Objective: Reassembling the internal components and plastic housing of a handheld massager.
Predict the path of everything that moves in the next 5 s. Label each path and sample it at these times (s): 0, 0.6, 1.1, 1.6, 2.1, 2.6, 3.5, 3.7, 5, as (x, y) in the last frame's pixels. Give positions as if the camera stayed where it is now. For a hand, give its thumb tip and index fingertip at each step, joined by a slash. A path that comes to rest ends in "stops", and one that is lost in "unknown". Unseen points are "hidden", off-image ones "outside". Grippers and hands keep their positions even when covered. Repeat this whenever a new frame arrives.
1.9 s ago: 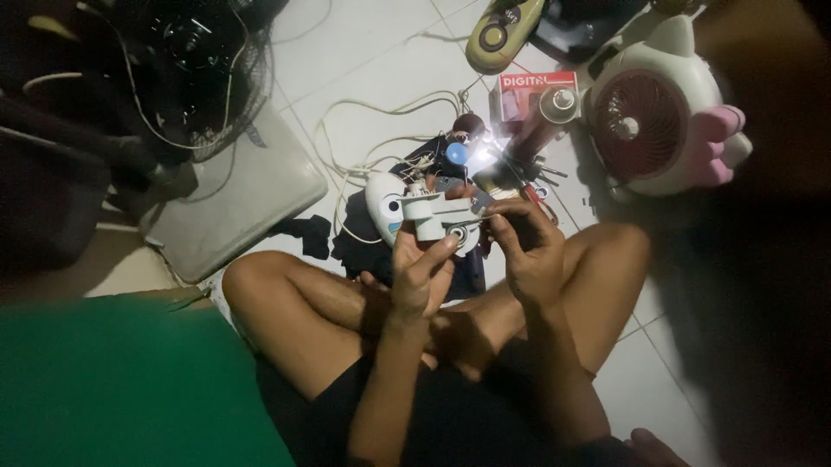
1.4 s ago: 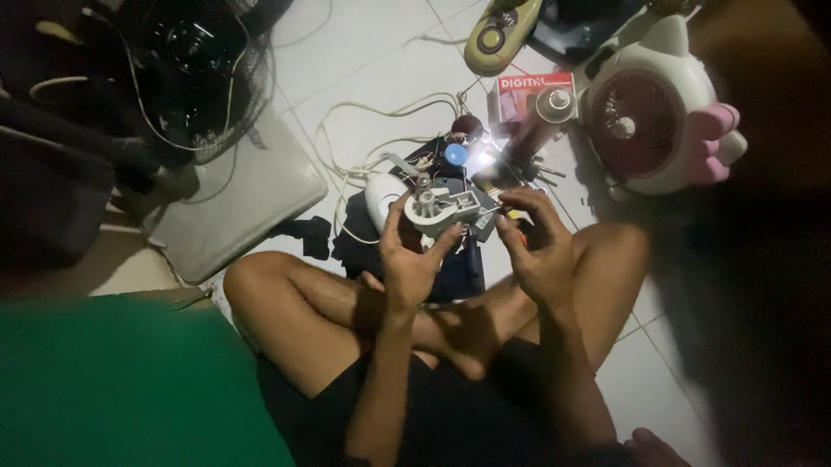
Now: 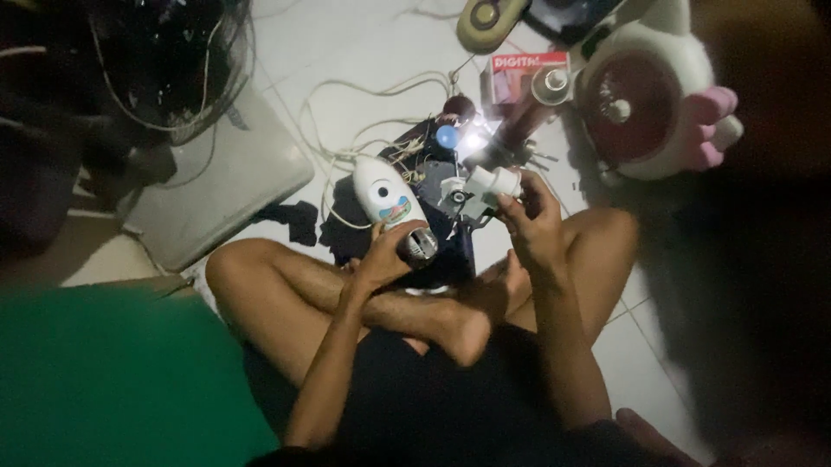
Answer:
white L-shaped plastic housing with colorful sticker: (395, 210) (429, 146) (411, 144) (387, 148) (381, 180) (391, 202) (401, 217) (399, 222) (405, 218)
white plastic pivot joint assembly: (483, 192) (584, 143) (595, 176) (560, 208) (548, 200) (533, 175) (533, 152) (525, 153) (514, 150)
left hand: (429, 266)/(427, 226) (487, 205)/(464, 161) (488, 191)/(474, 155) (475, 191)/(458, 152) (497, 214)/(472, 157) (480, 229)/(468, 168) (491, 230)/(472, 173) (488, 227)/(461, 166) (485, 229)/(457, 134)
right hand: (501, 195)/(508, 174) (625, 161)/(628, 123) (622, 210)/(640, 143) (566, 245)/(588, 179) (556, 231)/(585, 170) (547, 202)/(566, 143) (511, 177)/(555, 126) (505, 181)/(550, 127) (503, 182)/(521, 118)

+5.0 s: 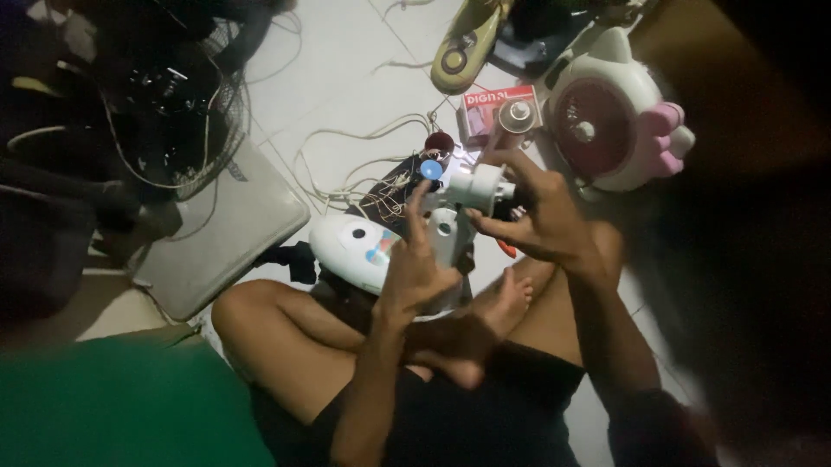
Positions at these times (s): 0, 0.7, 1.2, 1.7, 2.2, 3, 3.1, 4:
white L-shaped plastic housing with colorful sticker: (378, 257) (380, 259) (377, 270) (378, 262) (379, 266) (406, 262) (406, 262) (391, 271)
white plastic pivot joint assembly: (474, 189) (464, 201) (492, 167) (501, 195) (502, 193) (492, 220) (492, 219) (472, 206)
left hand: (459, 264)/(424, 179) (466, 286)/(431, 199) (455, 272)/(412, 195) (464, 260)/(424, 219) (461, 272)/(427, 227) (477, 306)/(462, 240) (480, 307)/(463, 240) (489, 287)/(455, 251)
right hand: (468, 219)/(477, 162) (470, 222)/(452, 160) (483, 198)/(517, 121) (478, 213)/(530, 171) (480, 209)/(530, 166) (501, 224)/(467, 172) (509, 223)/(471, 168) (479, 205)/(459, 167)

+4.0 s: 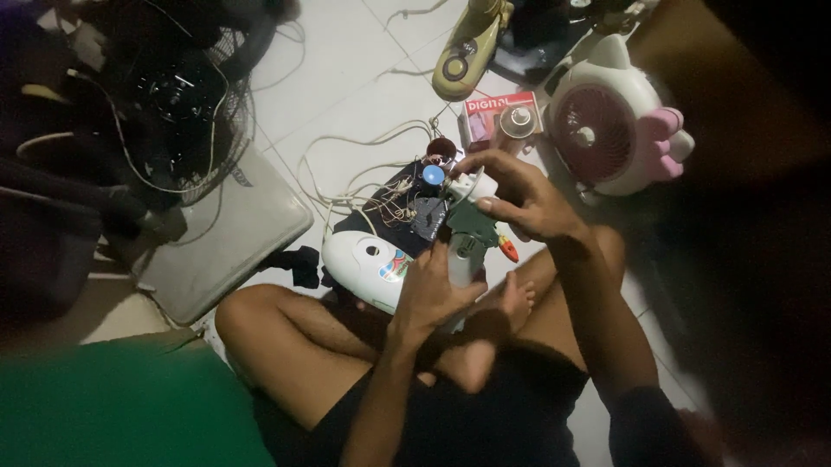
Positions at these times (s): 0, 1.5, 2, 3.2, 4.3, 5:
white L-shaped plastic housing with colorful sticker: (391, 272) (396, 274) (384, 266) (371, 242) (383, 242) (386, 238)
white plastic pivot joint assembly: (471, 208) (495, 211) (511, 211) (491, 252) (432, 223) (440, 224)
left hand: (489, 288)/(454, 253) (476, 283)/(447, 220) (475, 272)/(450, 226) (451, 256)/(440, 209) (451, 254)/(433, 233) (450, 254)/(435, 236)
right hand: (479, 207)/(458, 169) (512, 216)/(537, 188) (531, 218)/(548, 184) (471, 260)/(487, 224) (425, 217)/(428, 207) (441, 205)/(429, 200)

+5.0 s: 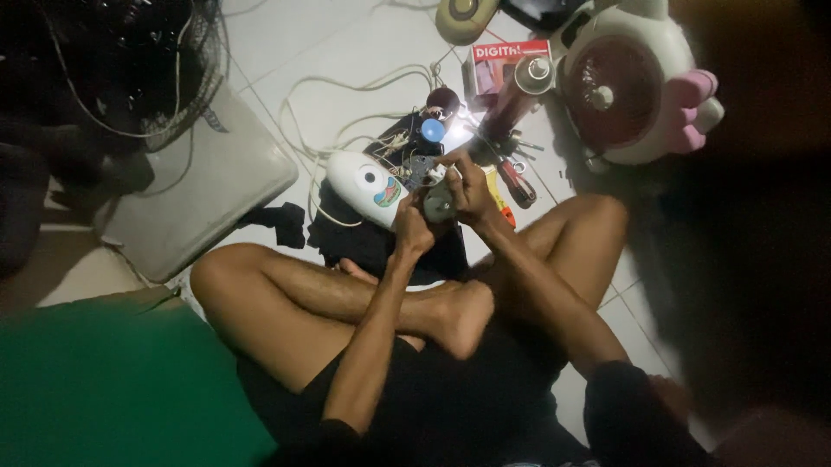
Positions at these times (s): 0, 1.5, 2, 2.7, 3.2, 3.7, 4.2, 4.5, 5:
white L-shaped plastic housing with colorful sticker: (386, 196) (374, 213) (354, 207) (349, 204) (347, 203) (350, 197) (343, 205) (344, 208) (342, 201)
white plastic pivot joint assembly: (445, 185) (471, 184) (483, 199) (491, 224) (490, 235) (491, 211) (524, 176) (508, 212) (498, 191)
left hand: (453, 216)/(438, 196) (465, 246)/(434, 225) (430, 203)/(435, 195) (434, 194)/(434, 194) (437, 195)/(434, 199) (436, 193)/(439, 193) (446, 214)/(438, 198) (443, 231)/(440, 208) (443, 200)/(431, 179)
right hand: (449, 165)/(434, 157) (442, 137)/(445, 143) (466, 182)/(470, 190) (469, 231)/(470, 234) (476, 244)/(474, 247) (481, 211)/(483, 209) (532, 177)/(518, 126) (529, 186)/(521, 170) (499, 209)/(503, 176)

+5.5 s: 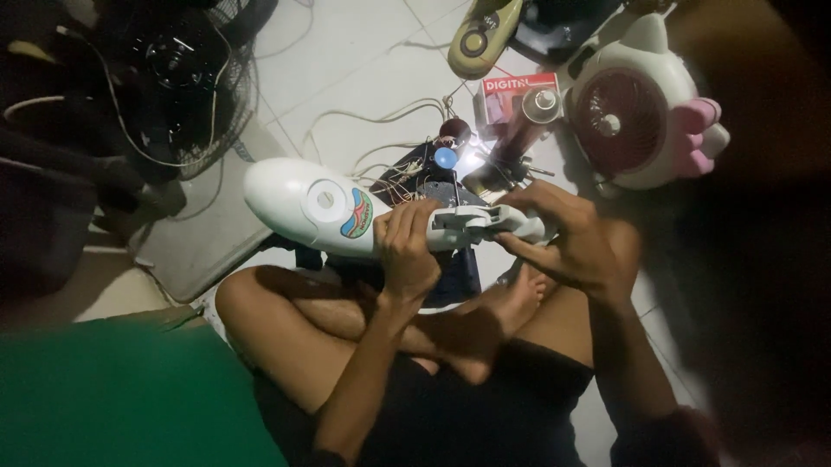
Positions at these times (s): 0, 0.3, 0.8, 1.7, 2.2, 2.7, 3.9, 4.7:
white L-shaped plastic housing with colorful sticker: (355, 217) (353, 216) (350, 222) (385, 220) (395, 219) (391, 215) (336, 201) (342, 201)
white plastic pivot joint assembly: (504, 223) (495, 220) (494, 237) (459, 217) (441, 210) (445, 202) (500, 248) (493, 260)
left hand: (428, 225)/(442, 203) (429, 226)/(442, 202) (450, 221)/(445, 210) (457, 224)/(436, 200) (451, 227)/(427, 201) (450, 226)/(435, 197) (386, 232)/(377, 192) (402, 246)/(375, 205)
right hand: (497, 232)/(500, 205) (487, 228)/(491, 210) (480, 253)/(466, 211) (458, 222)/(443, 196) (460, 224)/(438, 207) (469, 215)/(446, 184) (505, 233)/(483, 202) (496, 257)/(481, 223)

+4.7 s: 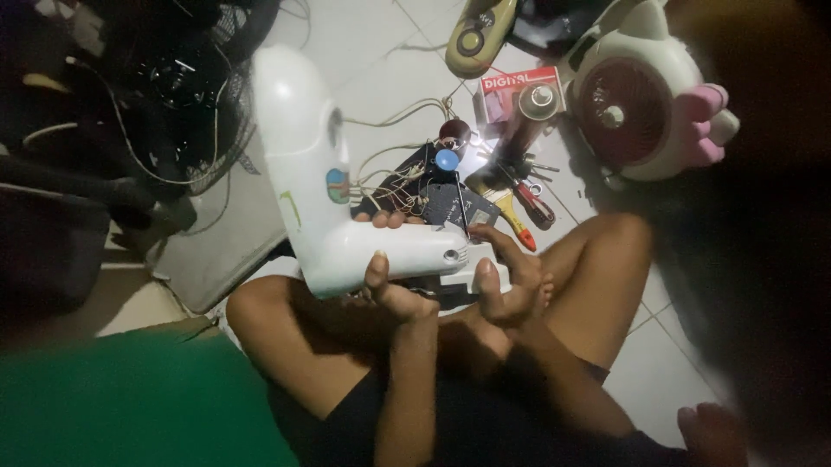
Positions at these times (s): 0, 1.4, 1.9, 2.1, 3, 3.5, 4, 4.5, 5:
white L-shaped plastic housing with colorful sticker: (323, 215) (362, 229) (364, 229) (350, 234) (347, 251) (350, 233) (365, 234) (367, 233) (373, 232)
white plastic pivot joint assembly: (480, 267) (517, 261) (521, 259) (518, 255) (516, 242) (515, 210) (514, 201) (516, 202) (515, 208)
left hand: (386, 258)/(359, 216) (388, 233)/(358, 212) (399, 244)/(363, 216) (391, 249)/(371, 216) (387, 255)/(343, 218) (392, 237)/(354, 215) (395, 247)/(389, 239) (391, 246)/(384, 229) (390, 247)/(394, 232)
right hand: (483, 264)/(467, 229) (515, 254)/(492, 227) (521, 249)/(498, 218) (512, 264)/(499, 219) (511, 250)/(509, 223) (499, 225)/(512, 191) (515, 186)/(511, 167) (522, 184)/(512, 165) (537, 191)/(513, 172)

